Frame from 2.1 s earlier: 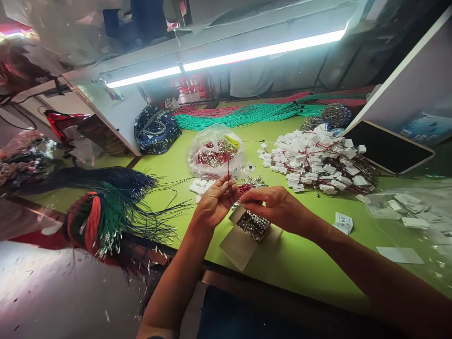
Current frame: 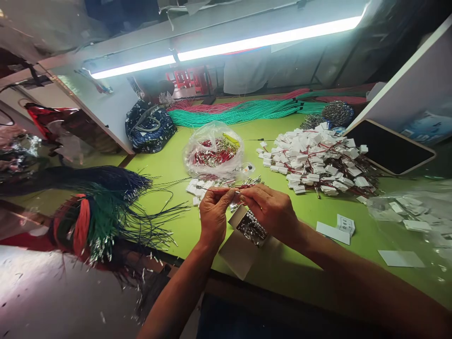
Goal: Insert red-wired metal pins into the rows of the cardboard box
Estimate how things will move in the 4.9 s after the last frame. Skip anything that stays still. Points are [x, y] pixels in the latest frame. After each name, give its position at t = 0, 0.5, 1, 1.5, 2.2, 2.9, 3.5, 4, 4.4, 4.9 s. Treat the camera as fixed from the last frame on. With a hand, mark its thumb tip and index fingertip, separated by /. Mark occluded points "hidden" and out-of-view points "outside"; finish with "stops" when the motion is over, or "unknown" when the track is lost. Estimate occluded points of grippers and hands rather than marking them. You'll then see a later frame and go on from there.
clear plastic bag of red wires: [214, 152] [214, 152] [216, 152] [213, 152] [221, 157] [222, 156] [222, 159] [223, 161] [223, 162] [223, 157]
left hand: [236, 190]/[229, 192] [224, 181]/[220, 178] [210, 161]/[217, 159] [210, 153]/[198, 155] [214, 168]/[211, 160] [213, 191]/[214, 192] [214, 191]/[216, 189] [216, 188]/[218, 185] [224, 195]/[227, 190] [218, 178]/[221, 175]
right hand: [244, 195]/[237, 198] [249, 189]/[246, 193] [264, 176]/[260, 176] [226, 168]/[227, 169] [239, 173]/[244, 178] [215, 177]/[219, 175] [221, 162]/[224, 164] [224, 160]/[228, 165] [225, 153]/[225, 152] [216, 166]/[211, 165]

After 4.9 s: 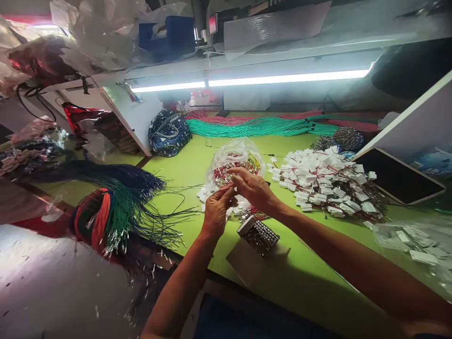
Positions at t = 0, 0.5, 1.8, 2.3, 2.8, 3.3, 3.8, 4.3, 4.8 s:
short red wire with metal terminals: [230, 188] [239, 195] [237, 199] [246, 205] [249, 205] [248, 204] [247, 205] [251, 205] [267, 201]
left hand: [234, 188]/[235, 185] [237, 195]/[237, 193] [245, 201]/[239, 199] [247, 202]/[243, 201] [247, 202]/[243, 202] [249, 203]/[243, 202] [252, 206]/[247, 205] [247, 201]/[244, 202] [231, 193]/[228, 185]
right hand: [232, 177]/[226, 175] [243, 198]/[243, 198] [258, 235]/[256, 238] [259, 231]/[259, 238] [261, 208]/[254, 208] [259, 207]/[254, 207] [259, 210]/[254, 215] [261, 206]/[258, 208] [273, 199]/[273, 203]

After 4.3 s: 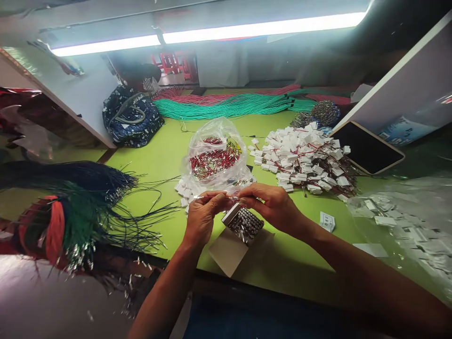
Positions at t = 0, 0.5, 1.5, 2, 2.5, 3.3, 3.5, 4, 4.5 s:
short red wire with metal terminals: [231, 198] [248, 189] hidden hidden hidden hidden hidden hidden hidden
short red wire with metal terminals: hidden hidden hidden hidden [226, 181] [238, 196] [239, 197] [240, 200] [238, 203]
left hand: [227, 194]/[224, 195] [207, 188]/[203, 178] [205, 184]/[207, 185] [225, 163]/[223, 162] [225, 183]/[222, 181] [233, 201]/[239, 194] [235, 203]/[243, 199] [239, 208]/[243, 205] [235, 210]/[240, 207]
right hand: [242, 197]/[239, 200] [255, 187]/[254, 191] [236, 218]/[237, 225] [238, 221]/[236, 227] [244, 216]/[236, 219] [246, 197]/[243, 195] [244, 198]/[241, 197] [248, 202]/[245, 207] [245, 206]/[242, 209]

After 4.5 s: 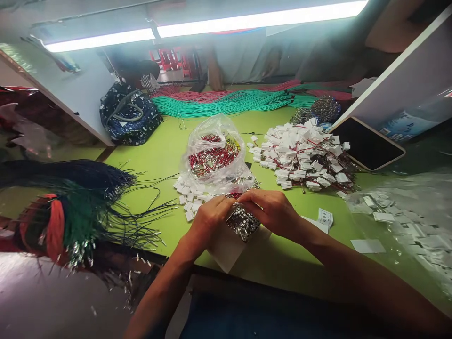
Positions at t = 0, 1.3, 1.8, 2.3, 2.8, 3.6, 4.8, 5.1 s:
short red wire with metal terminals: hidden hidden [225, 171] [242, 184] [240, 193] [241, 194] [235, 195] [234, 198]
left hand: [232, 207]/[237, 204] [210, 159]/[213, 162] [220, 171]/[221, 175] [236, 188]/[241, 190] [232, 202]/[242, 209] [240, 200]/[244, 194] [234, 202]/[236, 196] [232, 205]/[232, 206]
right hand: [241, 203]/[239, 206] [239, 218]/[239, 226] [245, 195]/[240, 190] [251, 182]/[248, 185] [251, 185]/[248, 186] [244, 193]/[240, 191] [242, 198]/[235, 201] [245, 201]/[234, 206]

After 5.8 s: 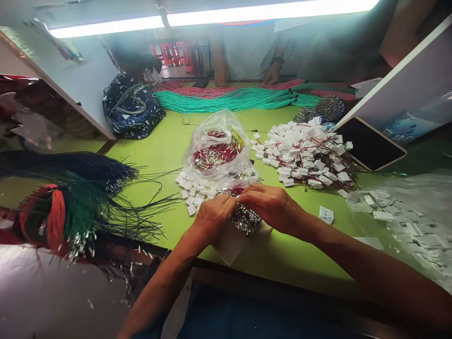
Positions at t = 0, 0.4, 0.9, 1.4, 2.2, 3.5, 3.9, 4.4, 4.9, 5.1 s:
short red wire with metal terminals: [237, 197] [238, 195] [242, 186] hidden hidden hidden hidden hidden hidden hidden
short red wire with metal terminals: hidden hidden hidden hidden [215, 168] [230, 187] [242, 180] [243, 182] [239, 188] [236, 188]
left hand: [234, 205]/[233, 208] [233, 203]/[232, 208] [212, 160]/[215, 162] [215, 158]/[217, 159] [213, 162]/[211, 165] [219, 177]/[218, 182] [236, 185]/[234, 178] [243, 195]/[242, 179] [235, 193]/[235, 187] [237, 194]/[234, 187]
right hand: [245, 200]/[239, 206] [244, 198]/[242, 203] [252, 184]/[249, 188] [249, 212]/[252, 218] [246, 219]/[243, 223] [244, 188]/[238, 189] [247, 184]/[240, 184] [249, 189]/[245, 193] [244, 196]/[240, 194] [247, 195]/[238, 192]

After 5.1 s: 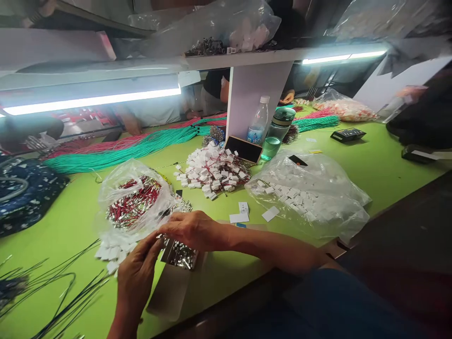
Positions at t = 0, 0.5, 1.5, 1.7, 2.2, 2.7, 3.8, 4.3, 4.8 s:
short red wire with metal terminals: [159, 234] [168, 232] [179, 239] [174, 239] [172, 242] [174, 231] hidden hidden hidden
left hand: [160, 239]/[162, 232] [168, 241]/[168, 236] [175, 247]/[180, 244] [173, 248]/[177, 245] [175, 252]/[177, 251] [171, 246]/[172, 234] [133, 215]/[139, 214] [144, 200]/[150, 198] [118, 186]/[125, 187]
right hand: [168, 236]/[162, 236] [172, 233]/[174, 234] [184, 241]/[183, 241] [178, 244]/[179, 245] [183, 246]/[187, 255] [180, 235]/[179, 237] [178, 259]/[184, 266] [180, 266]/[177, 277] [180, 271]/[178, 282]

